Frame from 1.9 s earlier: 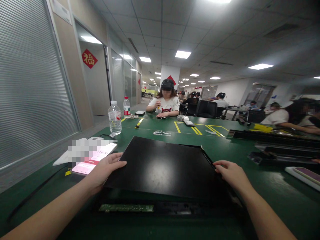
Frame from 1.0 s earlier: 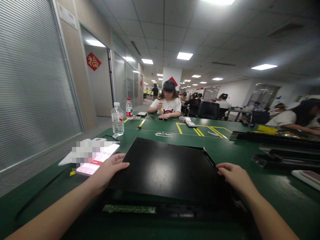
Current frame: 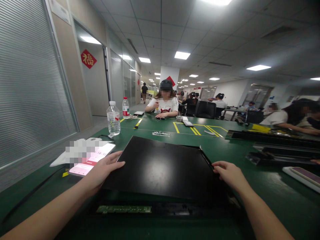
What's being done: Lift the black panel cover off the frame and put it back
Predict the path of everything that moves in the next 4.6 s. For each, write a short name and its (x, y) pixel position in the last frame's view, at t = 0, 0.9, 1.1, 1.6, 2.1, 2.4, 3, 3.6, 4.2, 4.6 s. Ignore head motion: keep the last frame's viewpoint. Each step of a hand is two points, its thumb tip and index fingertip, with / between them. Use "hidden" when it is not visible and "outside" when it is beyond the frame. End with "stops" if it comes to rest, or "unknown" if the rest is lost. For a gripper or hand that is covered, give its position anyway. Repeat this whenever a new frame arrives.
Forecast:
left hand: (129, 162)/(127, 151) (126, 165)/(128, 158) (125, 166)/(128, 159) (124, 169)/(125, 161) (123, 171)/(125, 162) (123, 171)/(125, 162) (125, 172)/(125, 158) (116, 199)/(132, 173) (115, 201)/(132, 181) (114, 201)/(132, 183)

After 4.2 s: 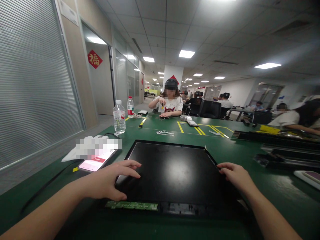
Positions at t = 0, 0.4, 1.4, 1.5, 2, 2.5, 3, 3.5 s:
left hand: (122, 197)/(139, 178) (122, 197)/(138, 180) (123, 167)/(130, 157) (122, 168)/(131, 157) (121, 162)/(129, 146) (127, 158)/(127, 151) (132, 158)/(129, 149) (133, 160)/(131, 152)

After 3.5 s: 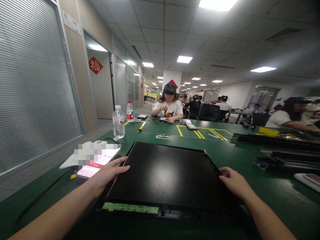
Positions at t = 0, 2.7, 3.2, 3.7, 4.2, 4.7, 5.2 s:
black panel cover: (168, 172) hidden hidden (249, 160) (245, 160) (242, 159) (239, 160)
left hand: (132, 166)/(130, 157) (133, 169)/(135, 155) (135, 180)/(140, 164) (135, 182)/(141, 167) (135, 184)/(142, 170) (135, 185)/(142, 173) (135, 185)/(142, 174)

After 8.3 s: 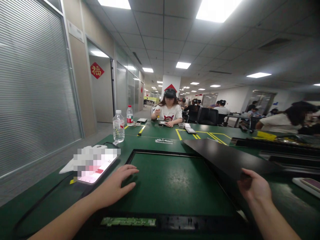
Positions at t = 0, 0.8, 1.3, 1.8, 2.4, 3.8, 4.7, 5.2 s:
black panel cover: (229, 156) (178, 165) (165, 166) (162, 168) (167, 173) (167, 176) stops
left hand: (135, 182)/(141, 172) (128, 162)/(132, 158) (121, 159)/(123, 155) (124, 159)/(127, 153) (130, 167)/(133, 161) stops

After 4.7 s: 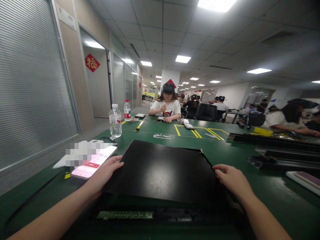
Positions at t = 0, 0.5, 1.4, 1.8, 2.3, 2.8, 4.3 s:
left hand: (127, 162)/(129, 157) (128, 162)/(129, 156) (126, 162)/(128, 156) (125, 159)/(126, 153) (125, 167)/(128, 163) (125, 170)/(125, 166) (126, 172)/(126, 167)

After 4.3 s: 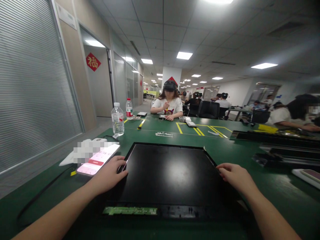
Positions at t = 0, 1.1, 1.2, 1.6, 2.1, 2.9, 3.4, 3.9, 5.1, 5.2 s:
left hand: (129, 170)/(129, 165) (125, 170)/(132, 161) (122, 170)/(131, 161) (120, 169)/(132, 159) (118, 170)/(127, 168) (119, 169)/(129, 159) (121, 168)/(130, 159) (128, 159)/(127, 149) (127, 165)/(126, 153) (128, 166)/(126, 154)
right hand: (221, 169)/(217, 169) (216, 170)/(210, 164) (217, 170)/(210, 164) (219, 171)/(213, 166) (224, 175)/(213, 167) (222, 170)/(214, 167) (220, 172)/(215, 169) (220, 173)/(215, 169) (225, 176)/(216, 169) (224, 177)/(216, 169)

